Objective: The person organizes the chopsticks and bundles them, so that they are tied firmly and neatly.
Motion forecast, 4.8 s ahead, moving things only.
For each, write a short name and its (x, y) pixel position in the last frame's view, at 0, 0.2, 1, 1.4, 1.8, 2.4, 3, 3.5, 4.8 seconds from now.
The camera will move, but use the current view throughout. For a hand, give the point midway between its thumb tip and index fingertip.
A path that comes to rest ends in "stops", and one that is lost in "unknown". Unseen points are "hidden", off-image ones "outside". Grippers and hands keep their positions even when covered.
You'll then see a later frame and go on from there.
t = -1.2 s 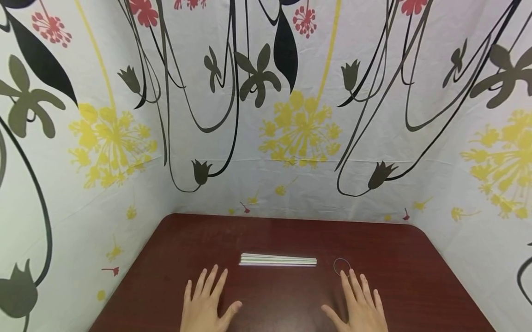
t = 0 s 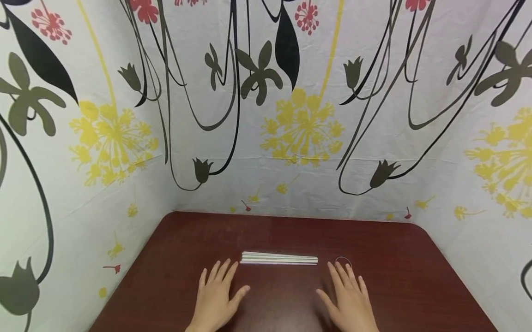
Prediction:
left hand: (247, 275) (247, 274) (250, 274) (251, 274) (252, 269) (257, 263) (262, 259) (264, 258) (264, 262)
right hand: (327, 276) (325, 275) (317, 272) (314, 271) (308, 266) (301, 263) (299, 261) stops

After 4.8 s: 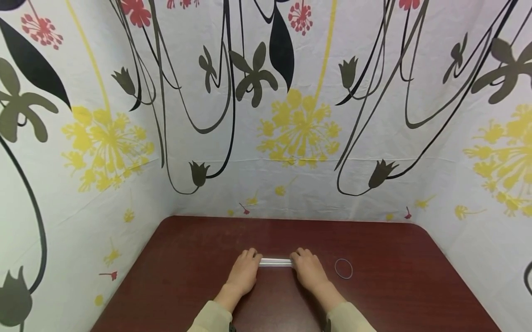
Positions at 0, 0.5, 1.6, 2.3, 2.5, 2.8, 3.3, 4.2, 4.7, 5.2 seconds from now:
bunch of pastel chopsticks: (278, 263) (277, 263) (277, 265) (276, 268) (277, 268) (274, 270) (273, 268) (273, 268) (271, 267) (268, 268)
left hand: (262, 266) (262, 267) (262, 270) (259, 270) (262, 272) (263, 276) (257, 275) (255, 269) (256, 263) (251, 260)
right hand: (297, 263) (296, 264) (296, 265) (301, 272) (300, 271) (293, 272) (291, 267) (315, 246) (316, 238) (311, 247)

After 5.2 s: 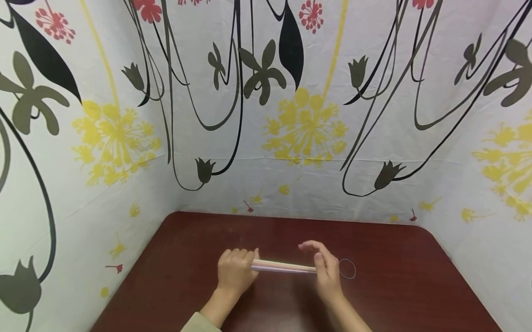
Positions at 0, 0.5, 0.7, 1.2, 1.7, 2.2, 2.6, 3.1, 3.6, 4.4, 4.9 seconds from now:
bunch of pastel chopsticks: (273, 267) (275, 268) (275, 267) (275, 269) (273, 268) (270, 262) (272, 255) (276, 254) (274, 254) (277, 260) (280, 263)
thin blue rubber band: (347, 268) (347, 268) (347, 268) (346, 267) (340, 263) (316, 258) (309, 259) (309, 260) (305, 270) (314, 260) (313, 265)
right hand: (316, 247) (331, 248) (334, 263) (347, 276) (342, 264) (328, 259) (319, 270) (300, 275) (305, 280) (323, 264) (318, 264)

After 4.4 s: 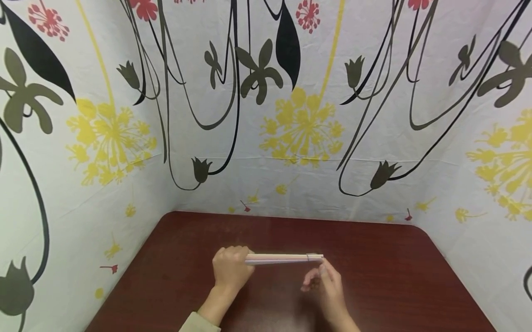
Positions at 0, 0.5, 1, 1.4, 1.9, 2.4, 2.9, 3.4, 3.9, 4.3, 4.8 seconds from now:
thin blue rubber band: (310, 259) (310, 265) (305, 261) (296, 263) (301, 258) (309, 258) (314, 274) (310, 267) (304, 266) stops
right hand: (319, 264) (314, 263) (306, 274) (290, 280) (305, 264) (324, 263) (317, 268) (321, 264) (313, 270) (306, 272) (312, 272)

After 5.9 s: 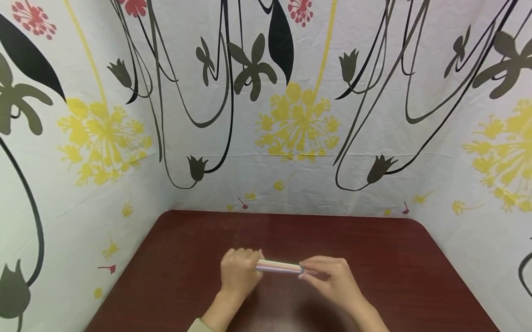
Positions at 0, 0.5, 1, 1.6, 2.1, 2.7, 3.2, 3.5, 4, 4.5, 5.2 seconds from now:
thin blue rubber band: (303, 269) (296, 268) (295, 268) (292, 271) (290, 272) (287, 268) (282, 271) (281, 271) (277, 271) (273, 267) (277, 261)
right hand: (306, 271) (304, 271) (296, 269) (296, 273) (290, 273) (291, 270) (287, 273) (287, 273) (293, 273) (303, 270) (307, 264)

